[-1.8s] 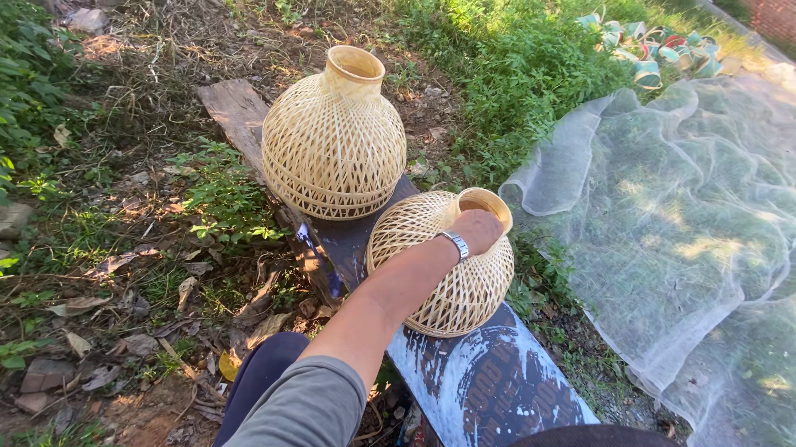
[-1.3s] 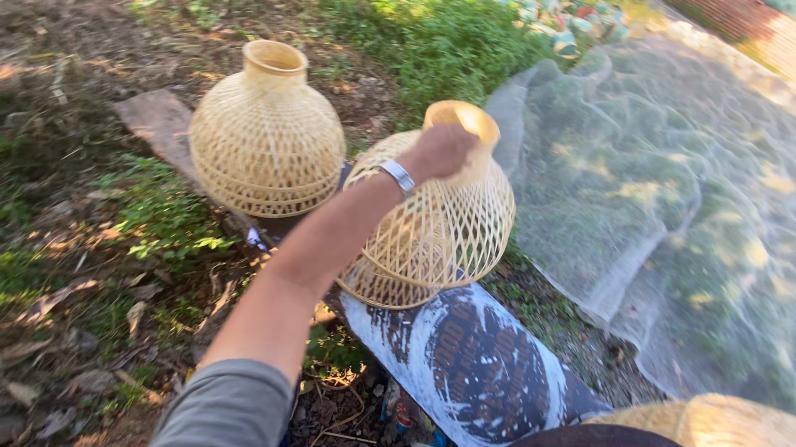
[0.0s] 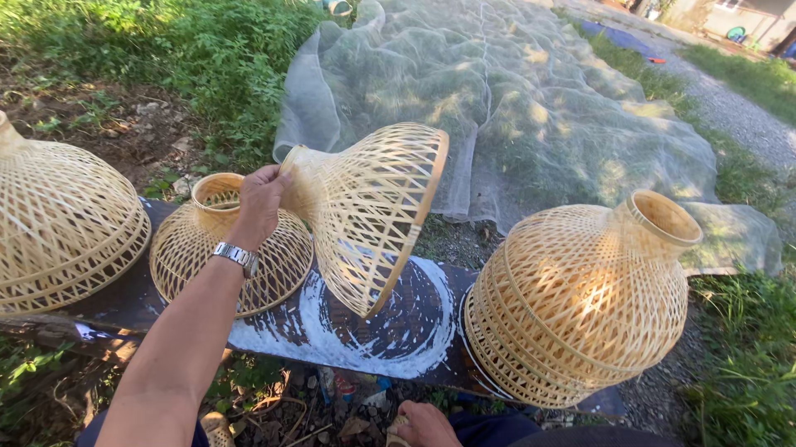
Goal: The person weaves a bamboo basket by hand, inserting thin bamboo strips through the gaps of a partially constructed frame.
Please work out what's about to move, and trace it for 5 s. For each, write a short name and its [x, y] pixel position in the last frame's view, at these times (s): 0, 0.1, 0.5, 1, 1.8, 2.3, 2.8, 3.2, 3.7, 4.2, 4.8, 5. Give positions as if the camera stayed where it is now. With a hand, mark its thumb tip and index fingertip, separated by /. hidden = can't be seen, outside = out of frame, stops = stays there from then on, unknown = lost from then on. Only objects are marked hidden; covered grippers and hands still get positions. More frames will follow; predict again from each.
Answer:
pale woven bamboo lampshade basket: [364, 214] [385, 221] [391, 273] [389, 298] [390, 297] [391, 296] [390, 295] [391, 296] [390, 299] [389, 298] [382, 300] [381, 296]
small glue brush: hidden hidden hidden hidden hidden hidden [424, 363] [395, 369] [360, 342] [361, 341] [381, 388] [386, 388]
left hand: [292, 171]/[298, 172] [313, 172]/[316, 176] [406, 245]/[405, 245] [407, 273]/[409, 259] [409, 278]/[404, 275] [407, 279]/[402, 278] [394, 275]/[400, 261] [396, 272]/[397, 277] [396, 275]/[397, 278] [398, 275]/[398, 279] [403, 281]/[407, 276] [393, 274]/[394, 277]
right hand: [398, 429]/[405, 417] [396, 428]/[406, 415] [393, 427]/[404, 412] [394, 432]/[403, 416] [390, 362]/[395, 340] [386, 360]/[389, 341] [415, 360]/[418, 355] [389, 375]/[393, 356] [359, 350]/[364, 324] [356, 349]/[361, 325] [386, 395]/[395, 379] [390, 387]/[397, 371]

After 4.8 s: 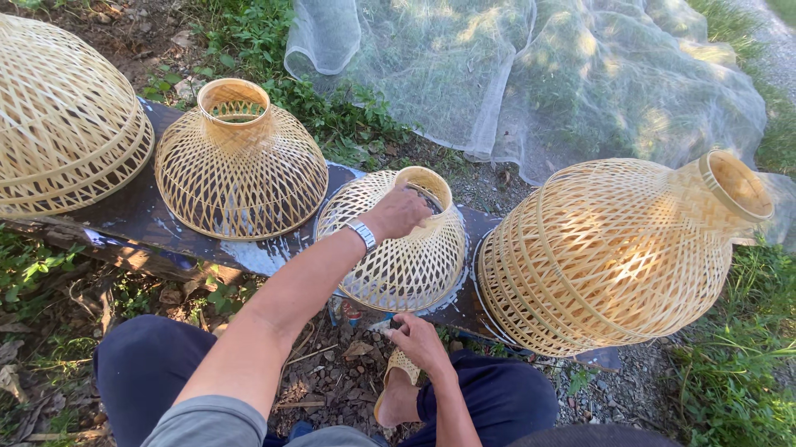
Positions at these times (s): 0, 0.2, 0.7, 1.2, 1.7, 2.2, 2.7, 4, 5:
small glue brush: [384, 325] [389, 326] [371, 291] [369, 291] [364, 294] [375, 330] [373, 330] [343, 277] [375, 316]
left hand: [418, 222]/[422, 218] [408, 214]/[408, 217] [416, 223]/[406, 220] [416, 223]/[405, 221] [411, 222]/[414, 220] [413, 222]/[415, 214] [407, 219]/[407, 216] [416, 218]/[410, 219] [401, 218]/[404, 215]
right hand: [389, 333]/[398, 318] [394, 326]/[401, 311] [370, 300]/[377, 274] [371, 299]/[375, 276] [363, 304]/[372, 275] [372, 336]/[381, 317] [368, 336]/[377, 318] [338, 275]/[352, 263] [373, 322]/[377, 306]

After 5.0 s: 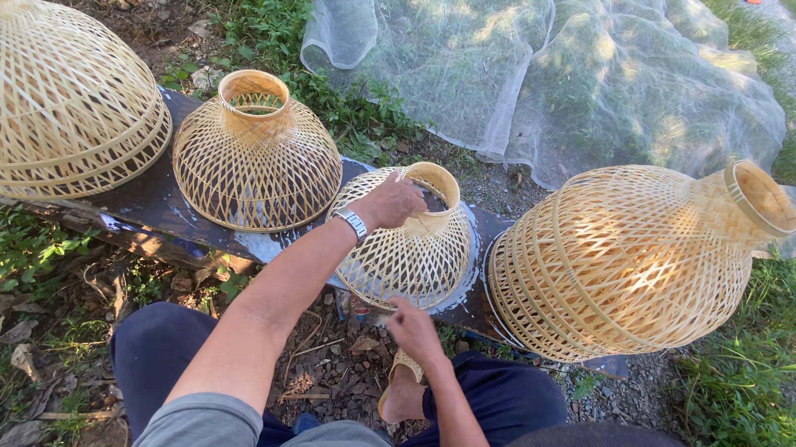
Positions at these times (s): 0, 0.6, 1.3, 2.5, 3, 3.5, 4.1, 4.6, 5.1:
small glue brush: [384, 314] [378, 288] hidden [400, 296] [397, 299] [413, 292] [412, 293] [410, 296] [401, 292]
right hand: [382, 320]/[386, 303] [383, 297]/[389, 274] [391, 291]/[392, 283] [398, 298]/[404, 279] [398, 303]/[402, 287] [406, 298]/[417, 281] [404, 296]/[414, 282] [402, 298]/[413, 282] [394, 297]/[404, 282]

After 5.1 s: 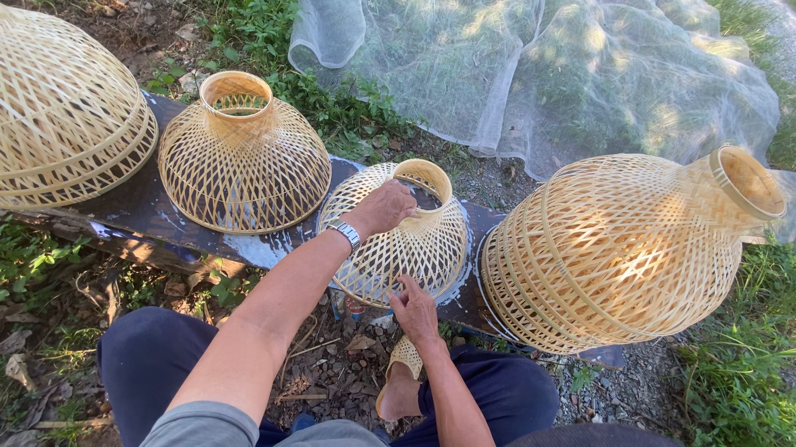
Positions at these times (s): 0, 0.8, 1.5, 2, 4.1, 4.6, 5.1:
pale woven bamboo lampshade basket: [396, 232] [393, 233] [393, 231] [397, 229] outside outside outside
golden woven bamboo lampshade basket: [244, 156] [244, 156] [244, 156] [244, 156] [244, 156] [244, 156] [230, 165]
small glue brush: [397, 291] [427, 294] [399, 291] [442, 284] hidden hidden hidden
left hand: [414, 214]/[406, 213] [404, 207]/[404, 213] [416, 213]/[407, 215] [404, 200]/[409, 201] outside outside [241, 133]/[228, 113]
right hand: [390, 295]/[399, 280] [422, 297]/[430, 285] [397, 299]/[402, 280] [437, 286]/[443, 273] unknown

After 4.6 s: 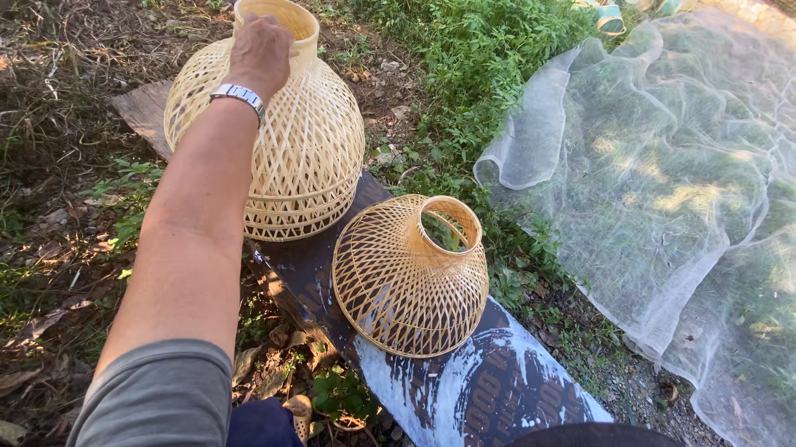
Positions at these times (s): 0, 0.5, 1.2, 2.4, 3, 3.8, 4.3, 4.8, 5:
pale woven bamboo lampshade basket: [266, 114] [297, 128] stops
golden woven bamboo lampshade basket: [413, 276] [412, 274] [509, 377] [506, 391] [504, 390] [504, 388] [500, 386] stops
small glue brush: hidden hidden outside outside [446, 422] [444, 427] outside [444, 426] [443, 424]
left hand: [293, 49]/[284, 48] [442, 258]/[438, 233] [538, 346]/[532, 345] [543, 384]/[536, 390] [544, 385]/[537, 387] [543, 390]/[542, 389] [536, 377]/[539, 385] [528, 372]/[535, 381] [526, 369]/[532, 380]

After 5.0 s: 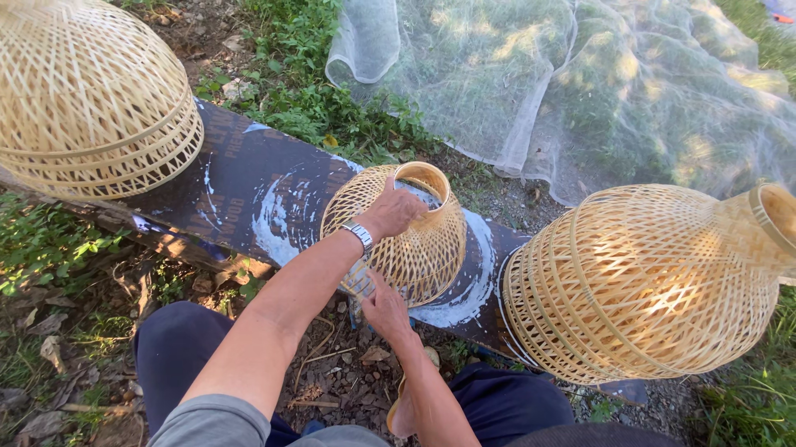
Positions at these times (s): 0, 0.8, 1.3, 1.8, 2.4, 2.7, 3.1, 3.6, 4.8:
golden woven bamboo lampshade basket: [394, 233] [396, 237] [388, 232] [388, 234] [384, 234] [384, 234] [384, 234] [377, 232] [372, 229]
small glue brush: [362, 282] [403, 294] [411, 297] [394, 289] [391, 289] [387, 286] [381, 296] [399, 298] [385, 315]
left hand: [409, 211]/[416, 217] [416, 219]/[409, 218] [395, 206]/[395, 211] [411, 215]/[406, 212] [407, 214]/[400, 215] [407, 212]/[401, 214] [402, 210]/[395, 213] [398, 209]/[395, 213] [391, 201]/[389, 207]
right hand: [366, 300]/[370, 271] [398, 301]/[405, 283] [405, 305]/[416, 286] [393, 299]/[399, 277] [390, 296]/[395, 278] [390, 297]/[394, 275] [381, 306]/[384, 284] [392, 305]/[403, 282] [385, 325]/[392, 311]

